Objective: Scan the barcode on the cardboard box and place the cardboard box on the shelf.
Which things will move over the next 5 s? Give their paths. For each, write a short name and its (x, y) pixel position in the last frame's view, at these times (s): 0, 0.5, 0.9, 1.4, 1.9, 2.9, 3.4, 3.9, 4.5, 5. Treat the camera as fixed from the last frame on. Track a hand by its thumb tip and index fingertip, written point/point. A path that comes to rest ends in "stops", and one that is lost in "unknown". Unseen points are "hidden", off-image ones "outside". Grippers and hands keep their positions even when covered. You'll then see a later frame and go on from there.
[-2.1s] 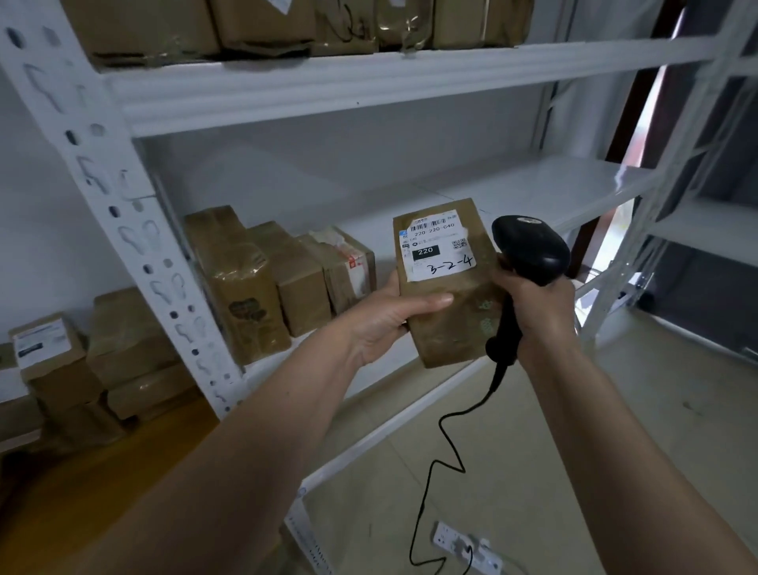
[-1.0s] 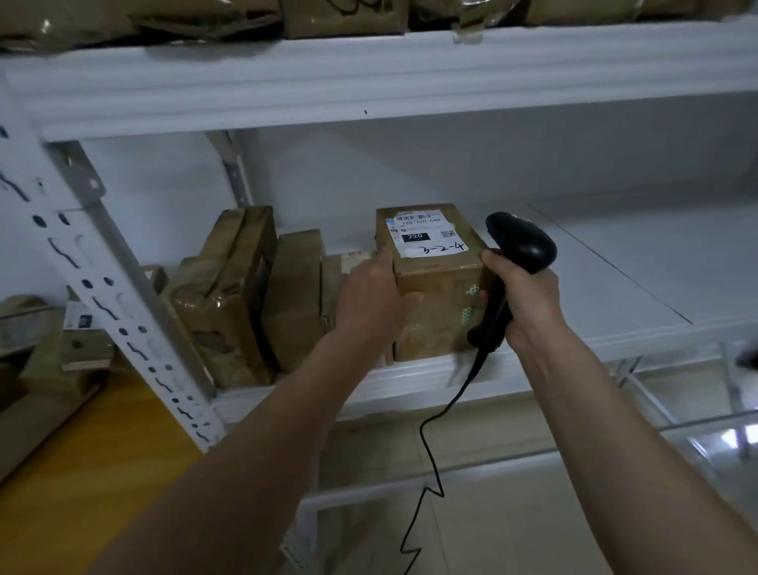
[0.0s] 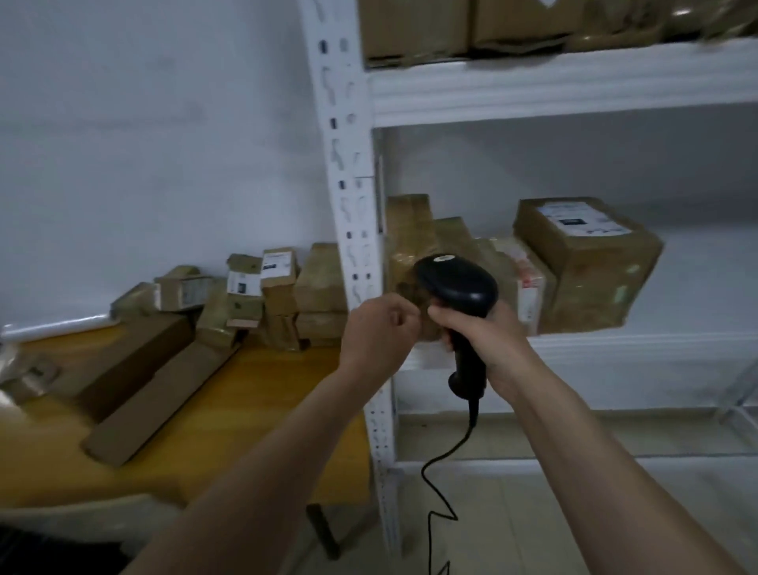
black barcode scanner: (461, 302) (260, 380) (232, 364) (237, 309) (240, 302) (219, 285) (186, 270) (182, 267) (186, 286) (204, 318)
narrow taped cardboard box: (244, 288) (244, 288) (244, 288) (244, 288) (244, 288) (206, 263) (183, 255) (184, 254) (201, 269) (208, 286)
left hand: (411, 316)/(423, 322) (210, 386)/(215, 381) (183, 390)/(187, 380) (207, 339)/(202, 334) (236, 314)/(228, 328) (185, 299)/(166, 282) (140, 282)/(134, 258) (136, 284)/(135, 255) (157, 295)/(159, 268) (176, 310)/(168, 285)
right hand: (428, 314)/(431, 310) (227, 397)/(240, 389) (204, 376)/(213, 374) (212, 312)/(222, 314) (220, 305)/(227, 308) (201, 287)/(207, 291) (170, 276)/(174, 283) (166, 277)/(168, 283) (168, 292)/(174, 292) (185, 323)/(187, 331)

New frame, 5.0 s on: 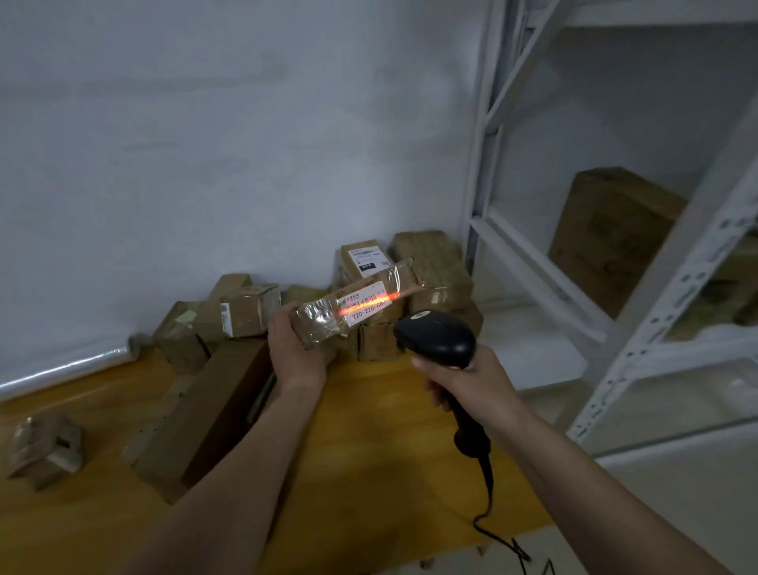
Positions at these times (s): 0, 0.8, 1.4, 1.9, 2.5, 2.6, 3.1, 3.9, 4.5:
black barcode scanner: (442, 353) outside outside outside outside outside outside outside outside
narrow taped cardboard box: (356, 303) (752, 484) outside outside outside outside outside outside outside
left hand: (321, 340)/(303, 308) (725, 530)/(697, 456) outside outside outside outside outside outside (678, 421)/(701, 407)
right hand: (413, 364)/(420, 374) outside outside outside outside outside outside outside outside

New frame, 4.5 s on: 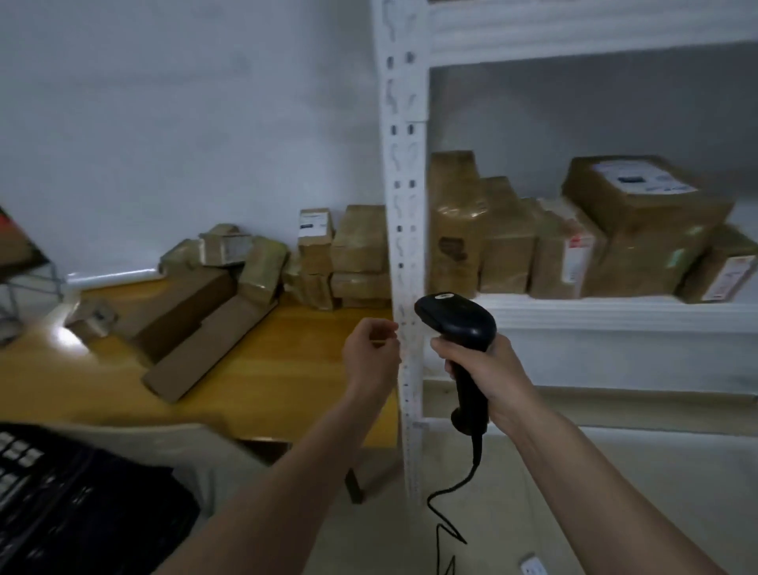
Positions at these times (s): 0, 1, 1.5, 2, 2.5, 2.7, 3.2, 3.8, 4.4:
black barcode scanner: (461, 338) (310, 301) (330, 244) (346, 247) (339, 250) (326, 248) (248, 204) (222, 214) (265, 252)
small cardboard box labeled 070: (315, 237) (315, 237) (315, 237) (314, 224) (305, 229) (302, 229) (247, 208) (232, 217) (257, 275)
left hand: (391, 340)/(396, 327) (253, 326)/(255, 317) (302, 269)/(288, 264) (330, 230)/(303, 228) (323, 240)/(282, 239) (312, 240)/(279, 242) (263, 243)/(222, 229) (245, 249)/(206, 241) (249, 285)/(251, 273)
right hand: (429, 344)/(435, 340) (286, 305)/(294, 306) (311, 245)/(315, 247) (328, 247)/(334, 251) (322, 251)/(329, 254) (310, 249)/(314, 252) (232, 206)/(234, 212) (203, 217)/(206, 226) (246, 251)/(255, 252)

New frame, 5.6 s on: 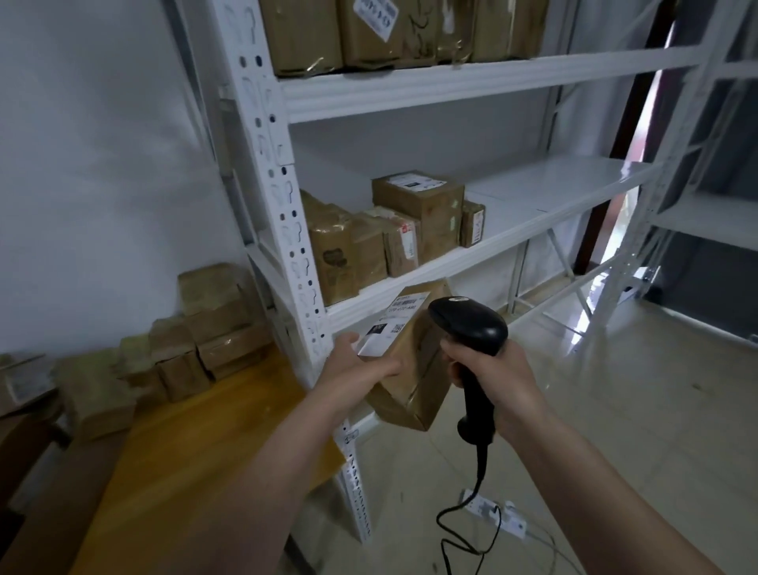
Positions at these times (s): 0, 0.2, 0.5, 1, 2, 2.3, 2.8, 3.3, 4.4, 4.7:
black barcode scanner: (471, 341) (506, 311) (548, 248) (562, 213) (521, 182) (522, 189) (516, 184) (413, 254) (247, 345) (226, 312)
small cardboard box labeled 070: (409, 353) (446, 311) (498, 241) (523, 195) (486, 186) (487, 190) (489, 184) (489, 184) hidden hidden
left hand: (410, 361)/(364, 331) (447, 318)/(402, 296) (497, 247)/(450, 228) (533, 204)/(499, 197) (496, 201)/(473, 183) (492, 204)/(475, 191) (476, 203)/(493, 192) (364, 279)/(380, 264) (178, 385)/(187, 373) (173, 352)/(179, 343)
right hand: (440, 346)/(446, 346) (475, 313)/(483, 304) (519, 246)/(533, 234) (538, 212)/(549, 200) (507, 182)/(509, 182) (508, 186)/(509, 187) (502, 188)/(504, 185) (399, 266)/(399, 263) (222, 358)/(230, 357) (203, 320)/(210, 319)

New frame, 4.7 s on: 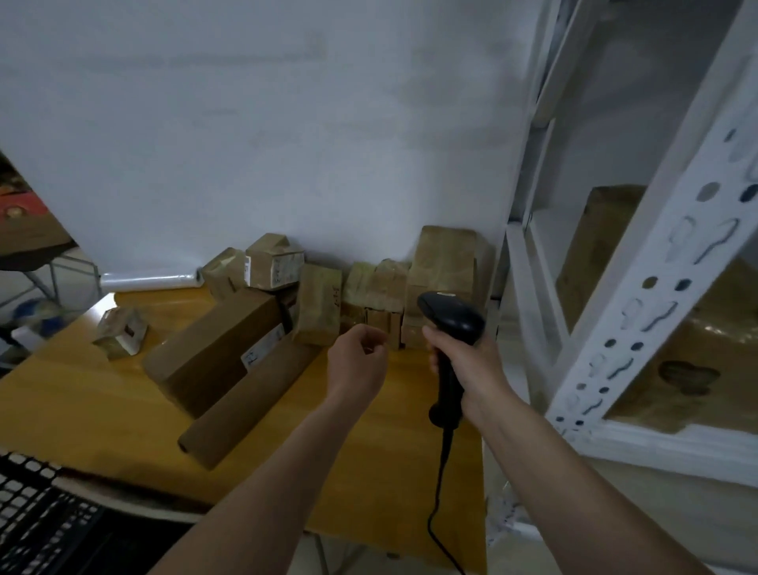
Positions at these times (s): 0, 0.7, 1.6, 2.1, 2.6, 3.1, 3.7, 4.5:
black barcode scanner: (451, 334) (472, 295) (473, 292) (454, 290) (462, 304) (464, 301) (455, 274) (405, 241)
large taped cardboard box labeled 070: (443, 267) (443, 267) (413, 247) (385, 247) (420, 272) (431, 275) (398, 262) (366, 230)
left hand: (377, 341)/(387, 335) (430, 309)/(395, 274) (430, 286)/(385, 263) (359, 253)/(377, 282) (404, 279)/(401, 305) (450, 300)/(417, 260) (384, 300)/(391, 277) (371, 265)/(356, 246)
right hand: (422, 330)/(430, 331) (451, 276)/(468, 288) (454, 277)/(466, 290) (433, 274)/(447, 288) (439, 287)/(453, 301) (443, 289)/(452, 297) (431, 268)/(444, 267) (382, 242)/(389, 266)

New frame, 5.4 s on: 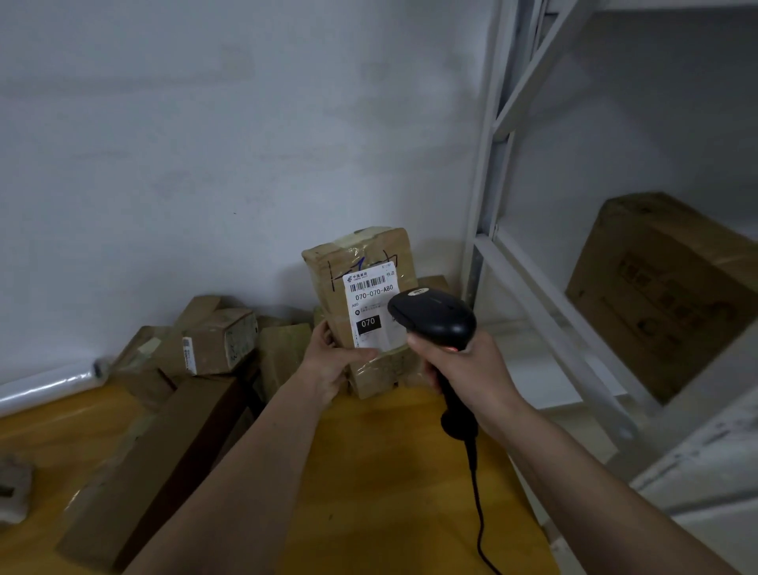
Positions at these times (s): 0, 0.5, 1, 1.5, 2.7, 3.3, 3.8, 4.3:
black barcode scanner: (438, 334) (613, 567) hidden hidden hidden hidden hidden outside
large taped cardboard box labeled 070: (365, 311) (412, 408) outside hidden hidden hidden outside outside
left hand: (380, 358)/(348, 319) (430, 497)/(373, 415) outside unknown
right hand: (408, 340)/(416, 355) (541, 560)/outside unknown

